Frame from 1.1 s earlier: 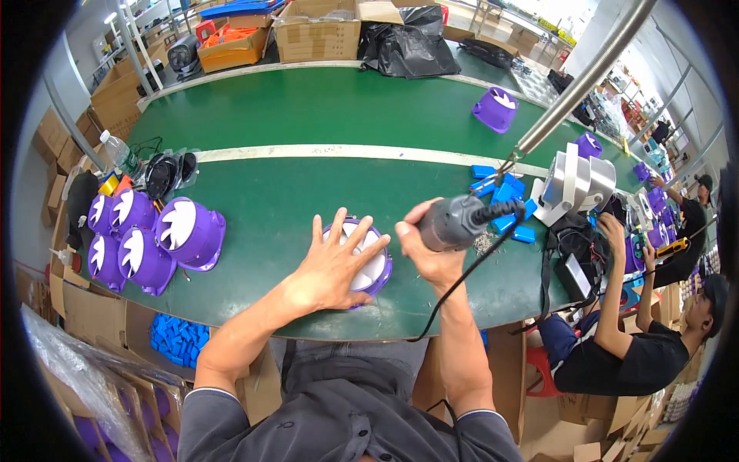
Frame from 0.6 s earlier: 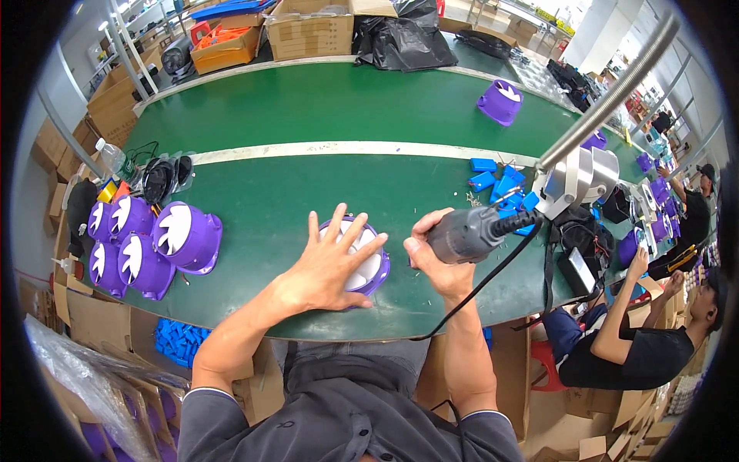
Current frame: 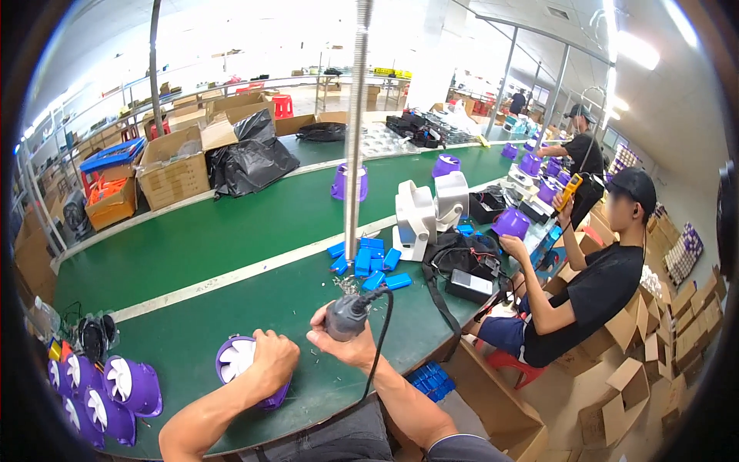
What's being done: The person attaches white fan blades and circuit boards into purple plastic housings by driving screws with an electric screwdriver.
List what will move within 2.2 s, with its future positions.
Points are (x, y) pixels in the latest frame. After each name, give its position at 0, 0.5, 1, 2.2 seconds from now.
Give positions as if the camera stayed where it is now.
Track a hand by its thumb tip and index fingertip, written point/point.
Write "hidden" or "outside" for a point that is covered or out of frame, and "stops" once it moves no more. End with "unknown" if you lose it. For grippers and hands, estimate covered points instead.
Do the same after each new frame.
purple plastic housing with white fan blade: (252, 371) (271, 373) (195, 288) (205, 236)
grey electric screwdriver: (345, 318) (354, 318) (388, 312) (453, 337)
left hand: (283, 359)/(281, 355) (272, 380)/(244, 329) (210, 293)/(191, 255) (372, 385)/(345, 345)
right hand: (309, 335)/(316, 322) (322, 333)/(328, 322) (349, 328)/(358, 316) (411, 346)/(425, 330)

